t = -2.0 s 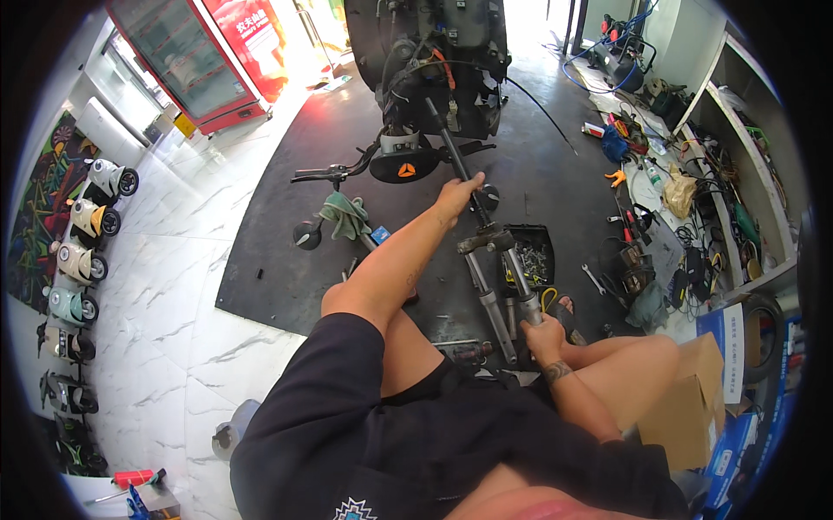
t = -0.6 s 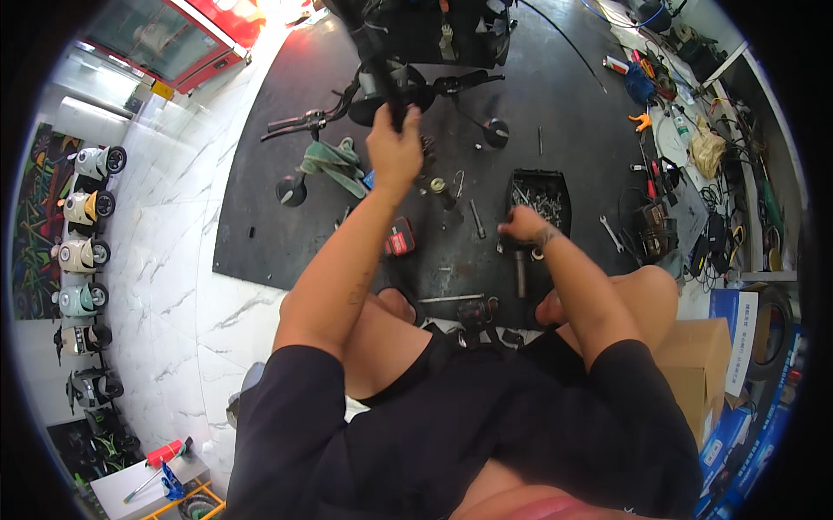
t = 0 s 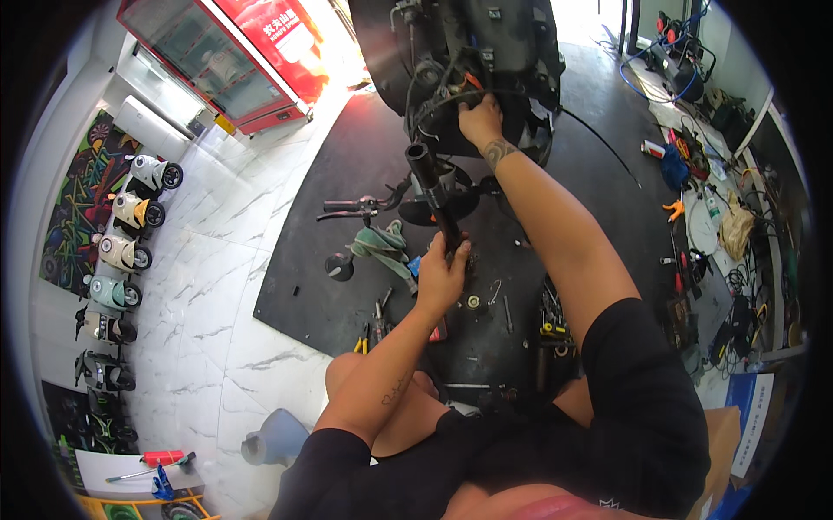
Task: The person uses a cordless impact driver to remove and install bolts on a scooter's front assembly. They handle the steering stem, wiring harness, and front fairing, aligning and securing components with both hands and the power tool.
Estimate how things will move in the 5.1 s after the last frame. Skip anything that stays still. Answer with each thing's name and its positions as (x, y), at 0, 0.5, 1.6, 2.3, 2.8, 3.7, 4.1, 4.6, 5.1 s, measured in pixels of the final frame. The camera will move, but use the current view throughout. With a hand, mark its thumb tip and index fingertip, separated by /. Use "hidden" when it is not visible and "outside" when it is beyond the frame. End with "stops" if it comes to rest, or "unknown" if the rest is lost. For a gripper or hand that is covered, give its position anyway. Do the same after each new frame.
scooter front fork with black steering stem: (461, 265) (461, 262) (458, 261) (479, 251) (485, 249) (476, 262) (481, 242) (521, 218) (573, 231)
left hand: (467, 242)/(459, 233) (478, 237)/(467, 222) (471, 241)/(461, 228) (483, 225)/(462, 200) (495, 219)/(481, 182) (486, 227)/(478, 202) (388, 177)/(395, 174) (405, 186)/(400, 198) (419, 215)/(441, 209)
right hand: (462, 104)/(487, 92) (491, 112)/(501, 102) (500, 114)/(526, 96) (472, 240)/(492, 212) (502, 255)/(502, 203) (473, 304)/(491, 283) (476, 281)/(483, 287) (538, 255)/(551, 274) (596, 267)/(610, 278)

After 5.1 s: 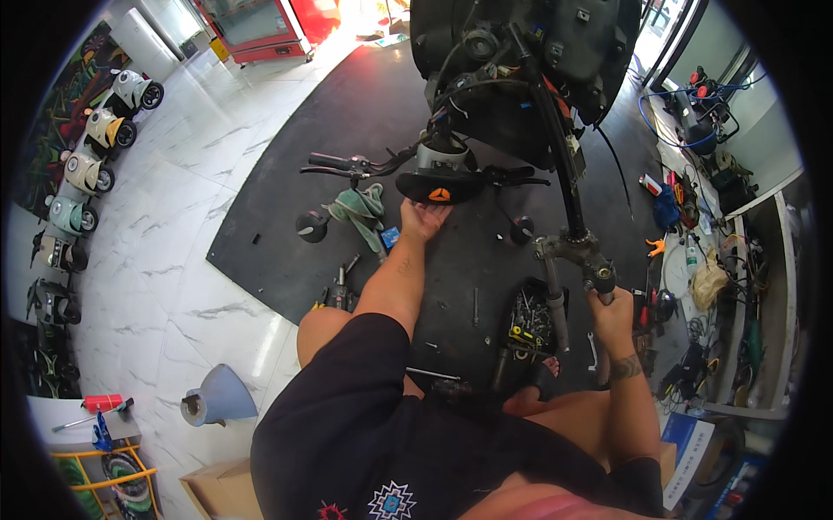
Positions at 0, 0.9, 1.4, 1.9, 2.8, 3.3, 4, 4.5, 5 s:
scooter front fork with black steering stem: (574, 248) (570, 283) (562, 284) (533, 257) (484, 254) (475, 227) (469, 222) stops
scooter handlebar assembly with mirrors and orange logo: (441, 179) (435, 181) (401, 171) (363, 147) (358, 155) (353, 161) (338, 161) (359, 168) (385, 165)
left hand: (410, 186)/(433, 185) (385, 198)/(414, 182) (336, 181)/(370, 186) (306, 127)/(327, 147) (304, 131)/(326, 138) (311, 139)/(329, 142) (302, 136)/(320, 135) (325, 144)/(344, 152) (356, 145)/(373, 163)
right hand: (588, 290)/(598, 304) (582, 314)/(589, 321) (575, 310)/(581, 315) (541, 285)/(548, 290) (479, 287)/(484, 302) (482, 255)/(485, 268) (487, 237)/(489, 243) stops

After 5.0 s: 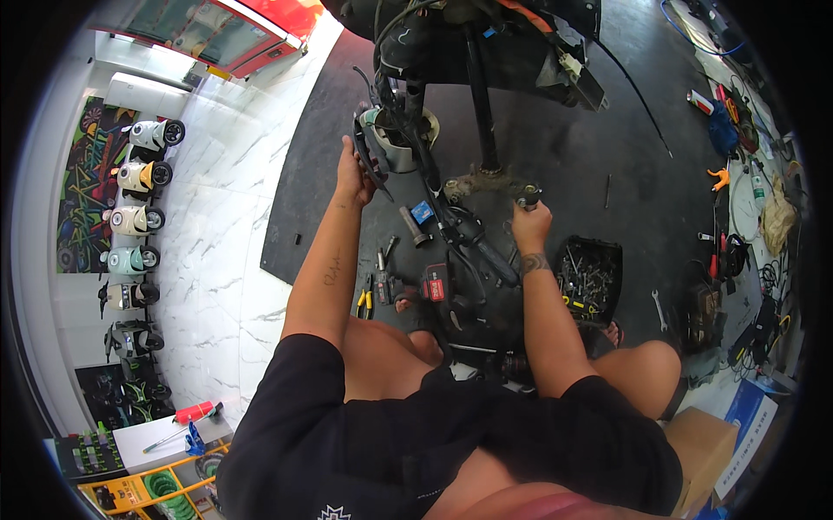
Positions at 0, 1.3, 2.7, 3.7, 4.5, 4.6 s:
scooter front fork with black steering stem: (492, 182) (490, 182) (495, 175) (512, 172) (521, 170) (521, 170)
scooter handlebar assembly with mirrors and orange logo: (384, 146) (383, 124) stops
left hand: (345, 137)/(373, 146) (480, 231)/(467, 230) (478, 212)/(469, 211) (487, 215)/(477, 212) stops
right hand: (515, 196)/(522, 201) (511, 197)/(517, 199) (513, 194)/(515, 193) (541, 6)/(566, 18) unknown

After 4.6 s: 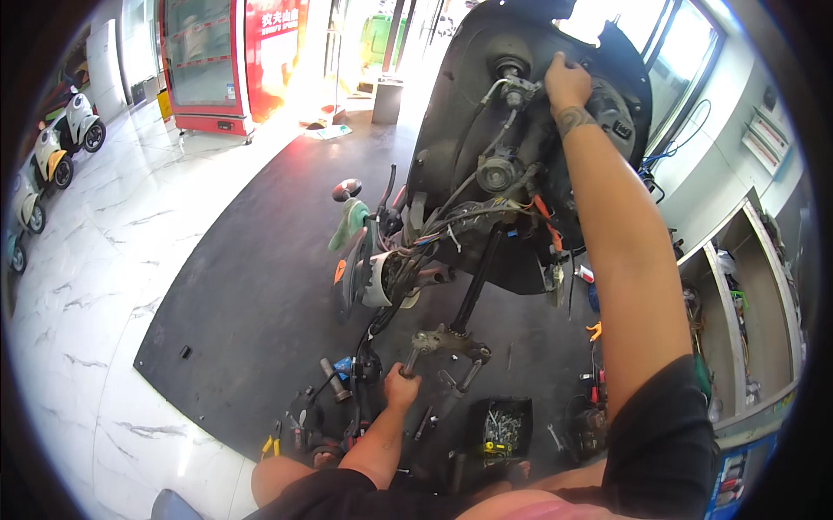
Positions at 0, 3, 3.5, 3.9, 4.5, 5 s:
scooter front fork with black steering stem: (453, 341) (464, 297) (462, 301) (483, 372) stops
metal steering stem ring nut: hidden hidden hidden hidden (489, 456) (476, 468)
left hand: (417, 378)/(407, 373) (431, 331)/(405, 321) (469, 341)/(476, 349) (338, 333)/(372, 313) (270, 409)/(280, 394) (336, 403)/(332, 392)

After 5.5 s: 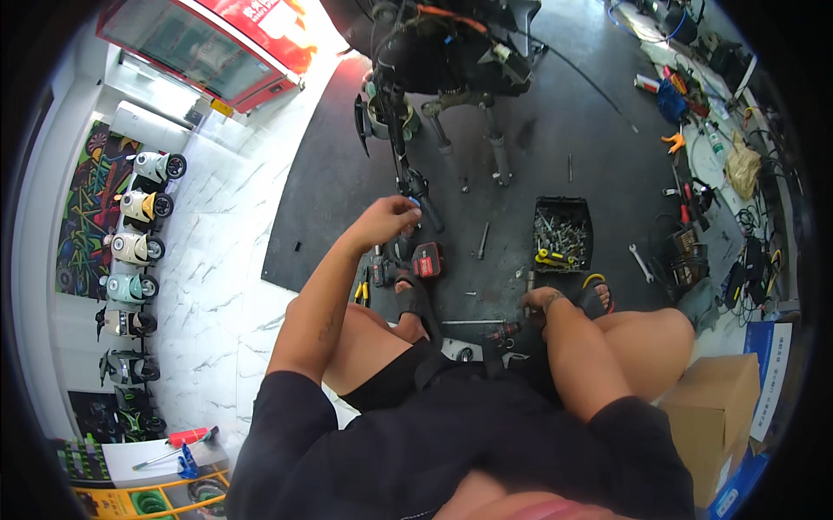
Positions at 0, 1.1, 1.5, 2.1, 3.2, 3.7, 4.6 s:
scooter front fork with black steering stem: (462, 101) (460, 106) (459, 104) (458, 91) (448, 78) (451, 77) (447, 58)
metal steering stem ring nut: (532, 307) (591, 161) (570, 155) (552, 166) (555, 177) (549, 175) (563, 169)
left hand: (418, 210)/(416, 213) (458, 143)/(460, 148) (436, 103)/(454, 100) (443, 87)/(448, 87) (447, 76)/(445, 75) (447, 75)/(446, 78) (442, 57)/(437, 56)
right hand: (527, 301)/(535, 300) (588, 176)/(587, 161) (566, 171)/(566, 157) (550, 182)/(553, 167) (555, 191)/(559, 178) (550, 193)/(555, 180) (561, 185)/(565, 174)

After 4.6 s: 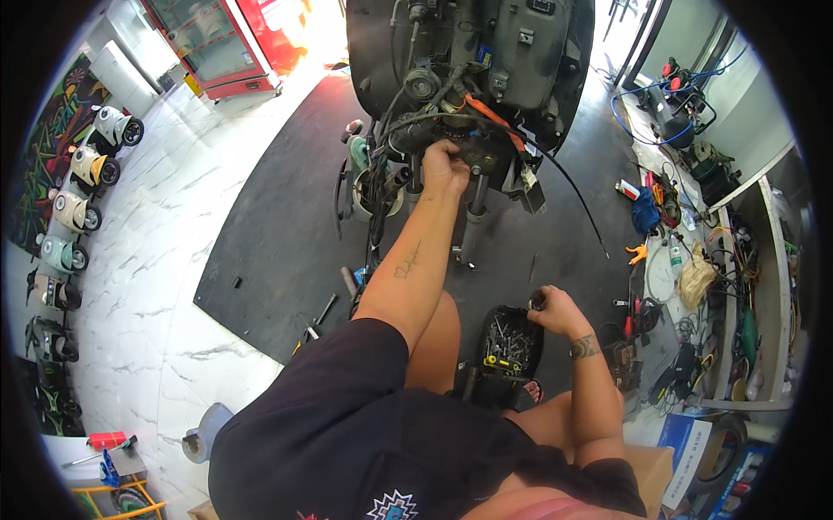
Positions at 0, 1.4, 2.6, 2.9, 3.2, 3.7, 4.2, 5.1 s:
scooter front fork with black steering stem: (462, 151) (480, 144) stops
metal steering stem ring nut: (538, 300) (557, 88) outside outside outside outside outside outside
left hand: (455, 144)/(449, 140) (475, 121)/(452, 119) (479, 119)/(461, 118) stops
right hand: (530, 314)/(535, 299) (556, 110)/(549, 71) outside outside outside outside outside outside

